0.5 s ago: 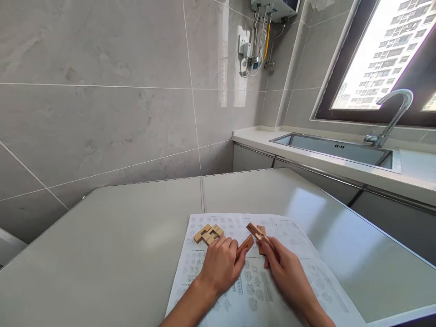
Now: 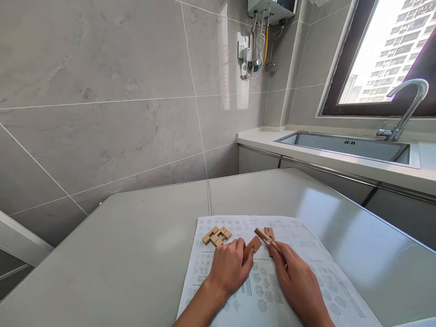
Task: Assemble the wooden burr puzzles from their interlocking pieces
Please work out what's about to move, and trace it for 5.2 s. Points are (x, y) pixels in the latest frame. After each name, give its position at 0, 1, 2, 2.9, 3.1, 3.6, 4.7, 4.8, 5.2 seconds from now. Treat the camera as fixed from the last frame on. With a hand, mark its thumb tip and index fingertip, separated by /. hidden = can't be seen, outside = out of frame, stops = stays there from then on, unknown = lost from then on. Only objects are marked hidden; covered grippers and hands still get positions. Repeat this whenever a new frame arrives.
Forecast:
dark slotted wooden puzzle piece: (266, 239) (261, 247) (269, 259) (261, 248) (260, 248) (263, 249) (267, 252) stops
dark slotted wooden puzzle piece: (270, 239) (270, 239) (266, 242) (250, 237) (249, 234) (253, 235) (259, 238) stops
left hand: (251, 252)/(246, 257) (238, 241)/(237, 234) (267, 276)/(273, 265) (252, 240)/(243, 239) (248, 236)/(241, 231) (252, 244)/(253, 236) (256, 254)/(263, 242) stops
right hand: (274, 250)/(268, 249) (270, 254)/(265, 255) (278, 247)/(273, 255) (270, 257)/(263, 260) (269, 258)/(264, 266) (270, 258)/(266, 265) (274, 254)/(271, 268) stops

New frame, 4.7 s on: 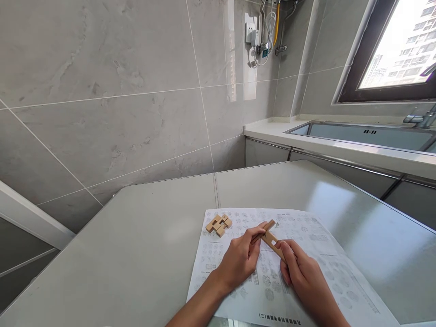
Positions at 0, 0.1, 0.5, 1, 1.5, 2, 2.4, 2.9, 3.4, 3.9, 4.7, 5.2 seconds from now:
dark slotted wooden puzzle piece: (273, 243) (273, 243) (274, 242) (274, 245) (274, 246) (270, 238) (271, 237) (267, 231) (272, 231) (271, 231) (269, 245) (263, 239)
dark notched wooden puzzle piece: (254, 235) (254, 235) (254, 235) (254, 235) (254, 235) (254, 235) (254, 235) (254, 235) (256, 237) (251, 236) (271, 237) (271, 238)
dark slotted wooden puzzle piece: (266, 229) (266, 229) (267, 228) (271, 229) (271, 230) (278, 235) (283, 238) (279, 236) (278, 236) (278, 235) (260, 255) hidden
left hand: (263, 244)/(269, 232) (263, 245)/(270, 233) (264, 243)/(271, 233) (267, 249)/(281, 240) (269, 250)/(282, 242) (273, 254)/(285, 245) (279, 261)/(291, 244) (272, 252)/(280, 239) (257, 240)/(261, 232) (254, 238)/(249, 246) (264, 235)/(272, 234) (263, 236)/(263, 228)
right hand: (281, 244)/(278, 258) (282, 244)/(277, 258) (284, 242)/(280, 257) (282, 243)/(276, 251) (282, 242)/(278, 255) (279, 244)/(276, 254) (281, 246)/(279, 257) (275, 246)/(275, 255) (282, 244)/(280, 250) (284, 244)/(280, 249) (270, 252)/(273, 257) (268, 253)/(276, 265)

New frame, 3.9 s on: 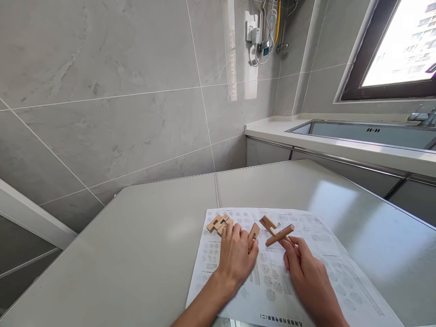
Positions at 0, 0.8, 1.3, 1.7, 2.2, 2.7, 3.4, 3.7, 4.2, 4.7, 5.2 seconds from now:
dark slotted wooden puzzle piece: (273, 231) (270, 245) (265, 240) stops
dark notched wooden puzzle piece: (253, 236) (274, 237) (273, 238) (273, 242) (270, 241) (270, 240) stops
dark slotted wooden puzzle piece: (280, 235) (262, 255) hidden hidden hidden hidden hidden hidden hidden hidden hidden
left hand: (256, 238)/(251, 246) (266, 236)/(274, 234) (265, 237)/(265, 228) (265, 237)/(262, 228) (265, 236)/(259, 228) (264, 237)/(256, 226) (262, 235)/(257, 227) (263, 235)/(254, 224) (263, 235)/(255, 226) (261, 233)/(253, 226) (260, 233)/(253, 222)
right hand: (286, 244)/(283, 249) (272, 252)/(275, 258) (270, 254)/(278, 265) (270, 255)/(273, 261) (270, 255)/(277, 268) (270, 255)/(278, 266) (271, 254)/(279, 267) (271, 256)/(279, 267) (271, 255)/(280, 269) (270, 256)/(277, 266) (271, 254)/(277, 265)

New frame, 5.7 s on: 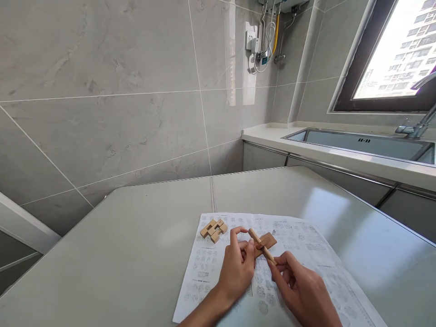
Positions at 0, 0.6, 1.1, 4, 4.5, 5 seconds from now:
dark slotted wooden puzzle piece: (262, 246) (293, 222) (295, 215) (294, 211) stops
dark notched wooden puzzle piece: (264, 244) (293, 223) (293, 213) stops
dark slotted wooden puzzle piece: hidden (293, 224) (293, 215) stops
light notched wooden block: (208, 228) (208, 228) (208, 228) (238, 261) (239, 258) (239, 255)
light notched wooden block: (214, 229) (214, 229) (214, 229) (248, 257) (252, 259) (253, 256)
light notched wooden block: (219, 233) (219, 233) (219, 233) (253, 258) (257, 256) (259, 253)
left hand: (254, 238)/(251, 234) (266, 273)/(266, 262) (270, 273)/(270, 265) (258, 286)/(262, 247) (266, 282)/(265, 245) (250, 284)/(245, 246)
right hand: (269, 264)/(275, 275) (304, 233)/(316, 242) (301, 221)/(309, 229) unknown

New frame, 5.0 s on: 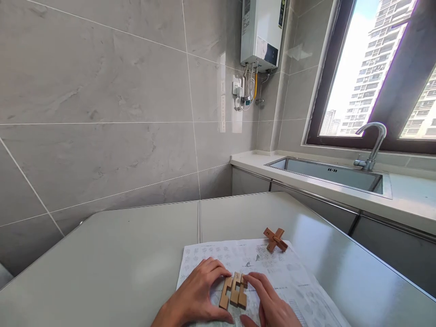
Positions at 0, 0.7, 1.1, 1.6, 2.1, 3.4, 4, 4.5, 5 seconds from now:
light notched wooden block: (225, 292) (227, 275) (228, 273) (223, 267) (235, 277) (228, 262) (227, 263) (225, 259) (235, 268)
light notched wooden block: (246, 289) (248, 284) (246, 282) (255, 283) (255, 286) (250, 276) (242, 256) (235, 248) (230, 268)
left hand: outside/(232, 282) (236, 306)/(229, 259) (234, 299)/(228, 257) (230, 287)/(225, 256) (244, 302)/(237, 263) (239, 278)/(226, 248) (237, 274)/(225, 249) (234, 267)/(221, 247) (245, 281)/(232, 252)

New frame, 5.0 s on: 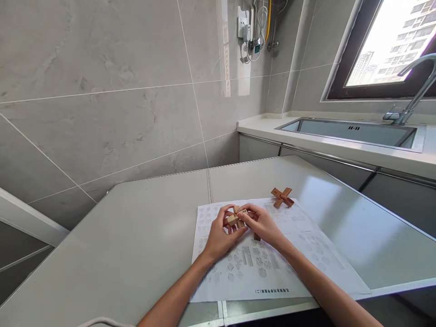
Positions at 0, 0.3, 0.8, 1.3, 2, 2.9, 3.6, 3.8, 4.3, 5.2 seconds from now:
light notched wooden block: (238, 218) (238, 217) (241, 224) (240, 223) (243, 224) (235, 216) (234, 216) (233, 215) (231, 214) (231, 212)
light notched wooden block: (257, 236) (257, 236) (257, 236) (257, 236) (257, 236) (257, 236) (252, 228) (251, 212) (246, 219) (247, 210)
light notched wooden block: (234, 218) (235, 218) (237, 217) (236, 215) (238, 216) (232, 212) (232, 213) (231, 212) (230, 210) (230, 208)
left hand: (247, 227)/(236, 207) (247, 227)/(235, 208) (248, 231)/(240, 210) (249, 230)/(240, 209) (251, 233)/(241, 210) (244, 223)/(231, 209) (243, 224)/(231, 209) (242, 223)/(230, 209) (241, 221)/(229, 208) (240, 219)/(229, 205)
right hand: (238, 213)/(239, 216) (239, 213)/(241, 213) (241, 208)/(241, 215) (239, 212)/(237, 216) (243, 208)/(244, 219) (249, 213)/(252, 212) (251, 230)/(249, 217) (249, 212)/(247, 211) (246, 212)/(244, 208) (244, 219)/(247, 198)

